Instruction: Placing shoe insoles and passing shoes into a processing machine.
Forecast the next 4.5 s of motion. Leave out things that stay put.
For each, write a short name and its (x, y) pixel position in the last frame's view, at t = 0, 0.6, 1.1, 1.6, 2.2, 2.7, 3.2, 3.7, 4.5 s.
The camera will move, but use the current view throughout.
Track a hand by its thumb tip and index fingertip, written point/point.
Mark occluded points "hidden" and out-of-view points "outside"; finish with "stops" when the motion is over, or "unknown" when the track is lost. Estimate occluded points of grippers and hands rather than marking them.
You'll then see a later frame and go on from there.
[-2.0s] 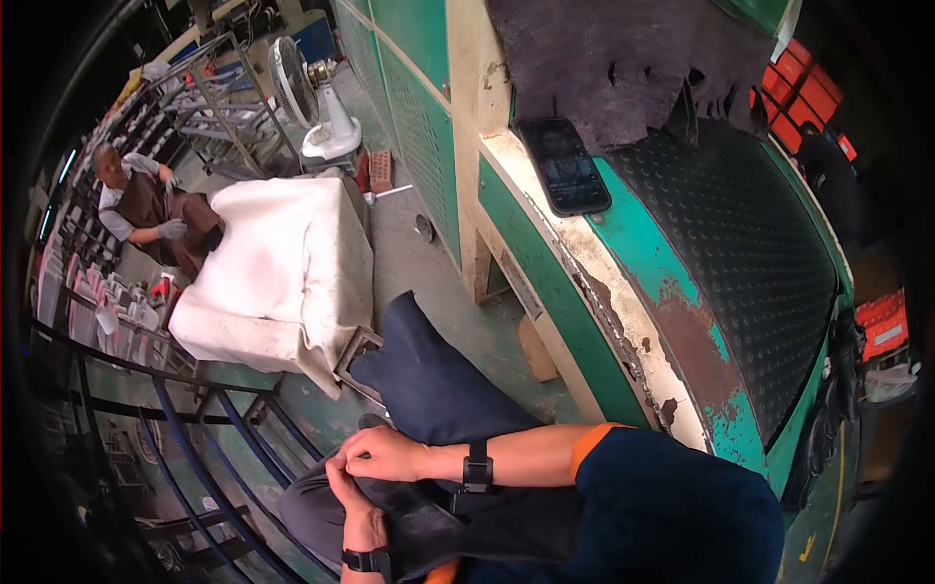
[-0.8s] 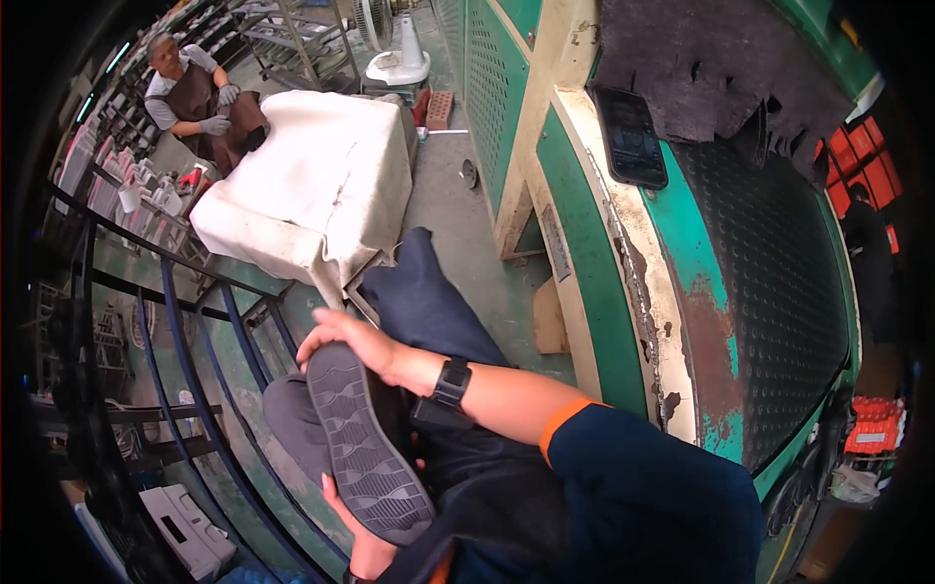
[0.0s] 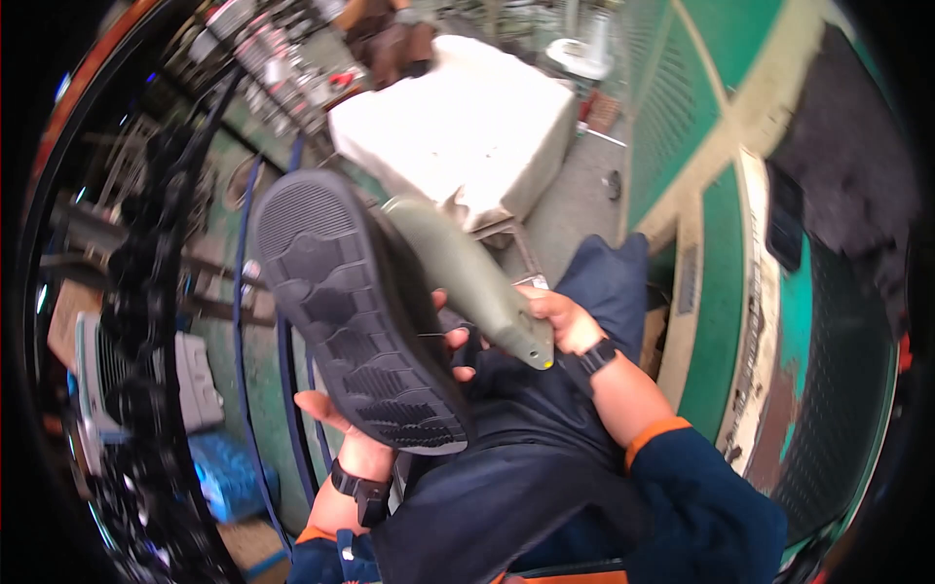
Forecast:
black slip-on shoe: (362, 314) (405, 348) (188, 547) outside hidden hidden hidden hidden hidden
black slip-on shoe: hidden hidden hidden hidden (883, 276) (855, 255) (838, 244) (827, 233) (837, 313)
olive green shoe last: (470, 280) (436, 143) (436, 143) (436, 143) hidden hidden hidden hidden hidden
olive green shoe last: hidden hidden hidden hidden hidden hidden hidden (844, 199) (864, 265)
left hand: (295, 399)/(387, 280) (421, 417)/(385, 367) outside/(250, 580) outside (188, 544)/(175, 518) (362, 302)/(363, 295) (392, 311)/(394, 301) (399, 305)/(401, 296) (448, 296)/(459, 291)
right hand: (533, 304)/(482, 297) (432, 306)/(389, 317) (483, 226)/(453, 216) (520, 208)/(499, 209) (401, 246)/(376, 252) (858, 140)/(834, 119) (841, 206)/(850, 202) (832, 188)/(847, 196) (857, 275)/(855, 276)

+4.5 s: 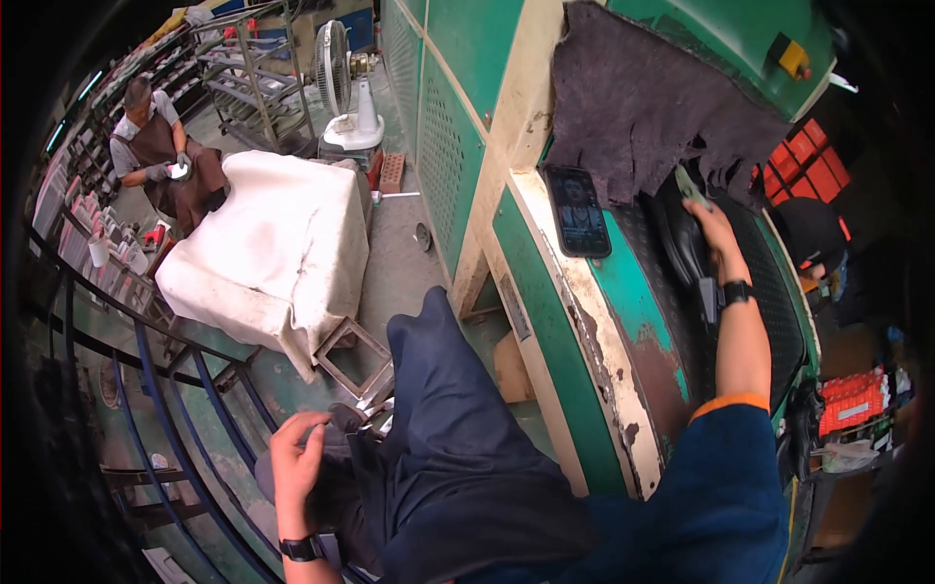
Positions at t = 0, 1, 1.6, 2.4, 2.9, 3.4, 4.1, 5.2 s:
black slip-on shoe: (681, 241) (386, 452) (369, 467) (367, 472) (376, 482) (364, 475) (357, 498) (268, 505)
olive green shoe last: (690, 188) hidden hidden hidden hidden hidden (357, 426) (324, 452)
left hand: (319, 429)/(325, 420) (356, 467)/(371, 442) (310, 402)/(311, 391) (311, 424)/(335, 413) (303, 426)/(321, 414) (332, 478)/(382, 462) (336, 527)/(363, 495) (266, 536)/(261, 486)
right hand: (685, 203)/(684, 201) (376, 373)/(368, 376) (331, 406)/(330, 406) (329, 431)/(326, 432) (326, 430)/(322, 435) (329, 382)/(316, 397) (332, 398)/(333, 410) (339, 453)/(325, 458)

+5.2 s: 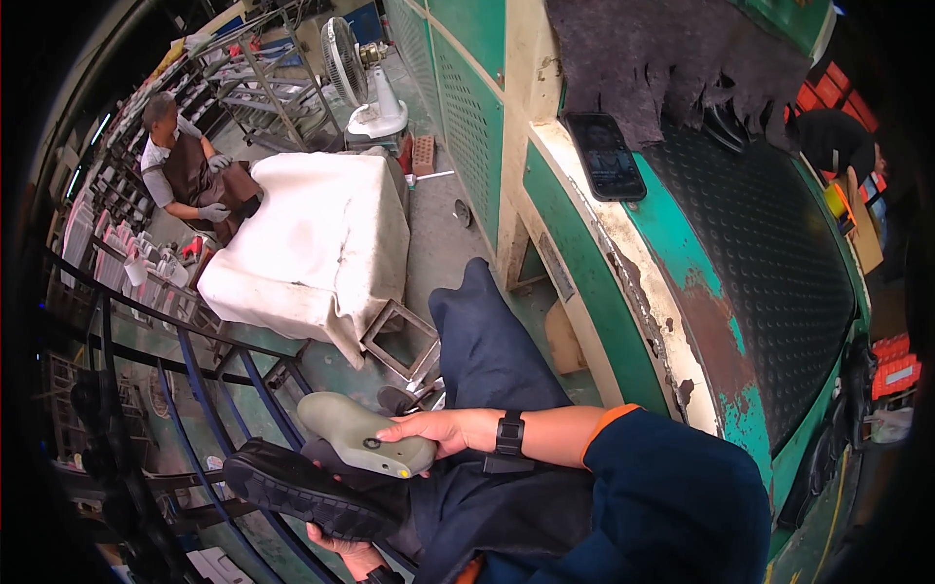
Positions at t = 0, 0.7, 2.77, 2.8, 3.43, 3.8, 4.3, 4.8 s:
black slip-on shoe: (311, 493) (308, 490) (190, 435) stops
black slip-on shoe: (725, 128) (725, 128) (725, 128) (728, 134) (715, 129) (716, 145) (723, 158) (779, 210)
olive green shoe last: (365, 435) (360, 413) hidden hidden hidden hidden hidden hidden
left hand: (308, 524)/(305, 475) (315, 526)/(317, 471) (311, 456)/(307, 445) (315, 452)/(311, 442) (320, 436)/(317, 428) (321, 430)/(318, 423) (345, 415)/(343, 405) (478, 404)/(490, 373)
right hand: (380, 434)/(369, 442) (383, 408)/(371, 427) (684, 90)/(682, 92) (706, 100)/(707, 100) (695, 89)/(712, 86) (698, 111)/(720, 90) (704, 133)/(727, 105) (807, 188)/(777, 183)

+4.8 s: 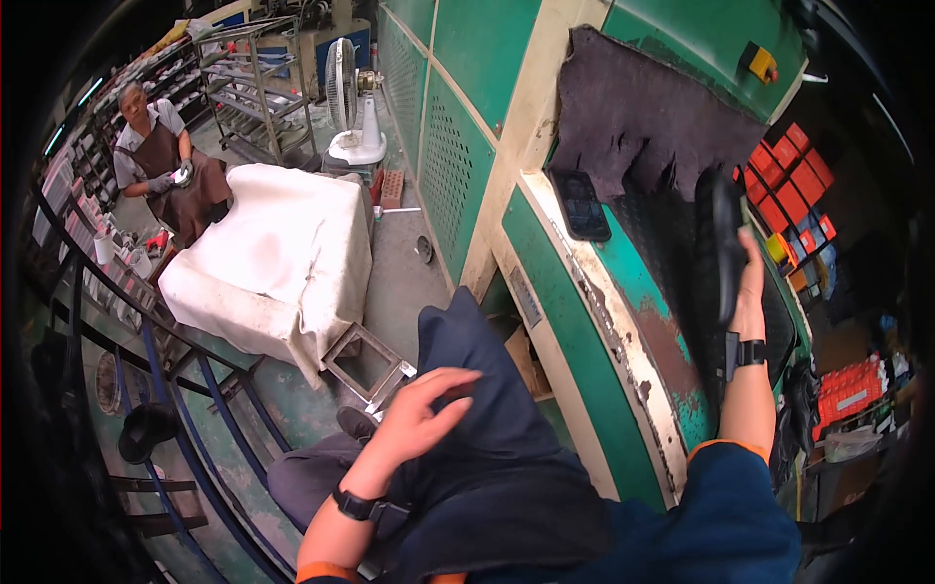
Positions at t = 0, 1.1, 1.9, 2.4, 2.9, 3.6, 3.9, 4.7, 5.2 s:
black slip-on shoe: (716, 248) (394, 455) (383, 472) (394, 478) (386, 459) (382, 479) (348, 469) (295, 532) (159, 507)
olive green shoe last: hidden hidden hidden hidden hidden (359, 425) (358, 417) (269, 283) (269, 283)
left hand: (465, 403)/(476, 375) (356, 463)/(383, 447) (327, 419)/(341, 415) (326, 424)/(347, 414) (354, 470)/(402, 449) (350, 506)/(389, 472) (338, 532)/(340, 461) (301, 536)/(269, 526) (160, 490)/(145, 485)
right hand: (740, 230)/(715, 227) (372, 377)/(366, 385) (339, 424)/(343, 429) (343, 441)/(342, 442) (334, 364)/(327, 395) (331, 372)/(328, 393) (361, 368)/(359, 393) (272, 491)/(267, 504) (251, 504)/(252, 506)

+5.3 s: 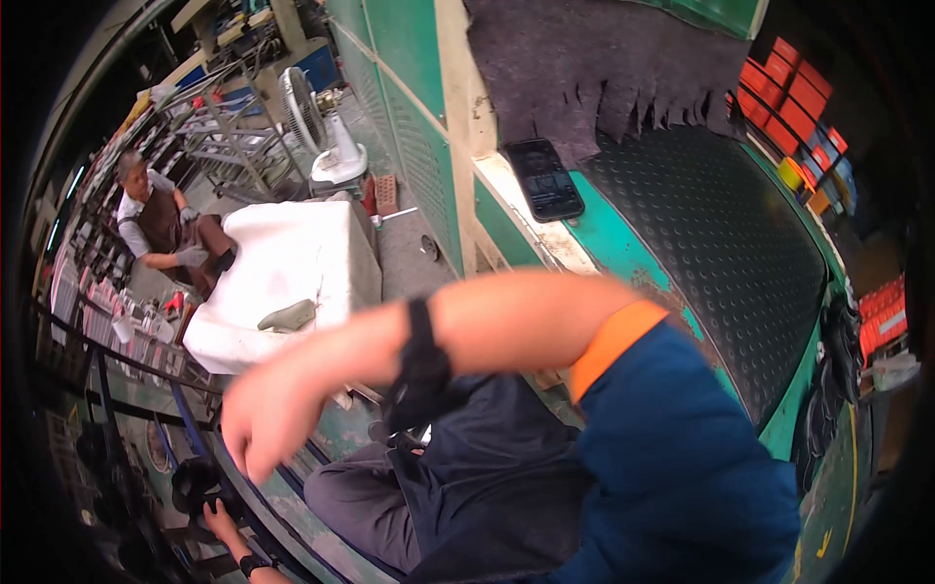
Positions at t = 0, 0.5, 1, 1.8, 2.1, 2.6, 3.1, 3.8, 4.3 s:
black slip-on shoe: hidden hidden hidden hidden hidden (645, 153) (702, 231) (433, 440) (424, 466)
left hand: (215, 497)/(204, 496) (278, 473)/(273, 461) (318, 454)/(320, 450) (322, 446)/(321, 443) (326, 440)/(324, 437) (342, 444)/(333, 431) (384, 428)/(386, 407) (397, 458)/(426, 433) (370, 459)/(360, 443)
right hand: (266, 473)/(263, 467) (692, 105)/(688, 108) (619, 128)/(626, 117) (618, 140)/(625, 137) (592, 134)/(602, 130) (631, 182)/(647, 165) (702, 205)/(707, 197) (415, 348)/(408, 353) (386, 394)/(381, 402)

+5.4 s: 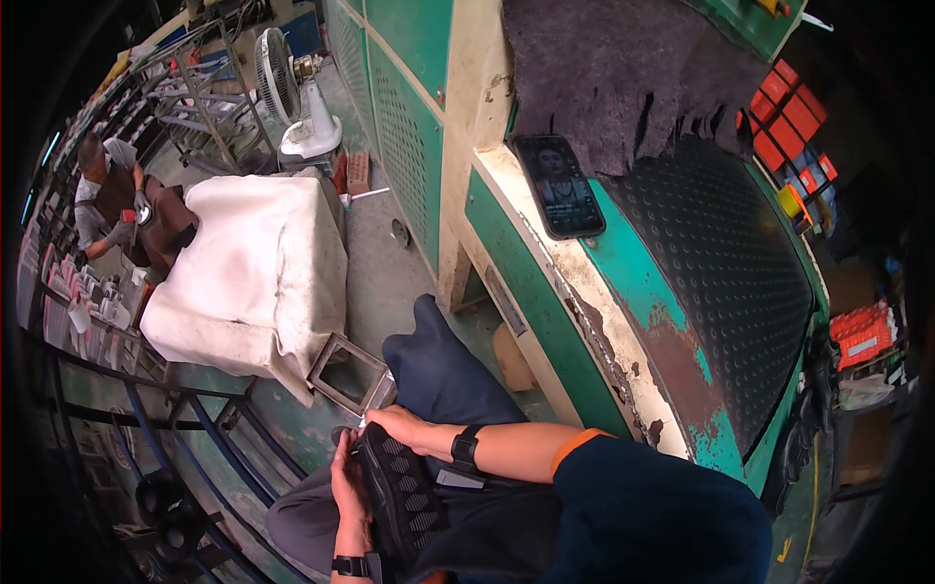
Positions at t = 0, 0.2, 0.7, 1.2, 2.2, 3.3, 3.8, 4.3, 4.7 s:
black slip-on shoe: (399, 493) (395, 493) (383, 505) (387, 515) (378, 543) outside (207, 582) outside (219, 578)
left hand: (333, 451)/(347, 429) (328, 449)/(347, 428) (295, 449)/(326, 425) (314, 468)/(343, 450) (353, 575)/(369, 536) outside (233, 560)/(227, 560) (237, 548)/(208, 541) (299, 506)/(274, 489)
right hand: (368, 416)/(364, 432) (358, 416)/(352, 431) (331, 453)/(335, 462) (337, 475)/(336, 479) (312, 428)/(292, 448) (260, 515)/(288, 547) (255, 576)/(252, 569) (668, 7)/(630, 1) (680, 127)/(688, 123)

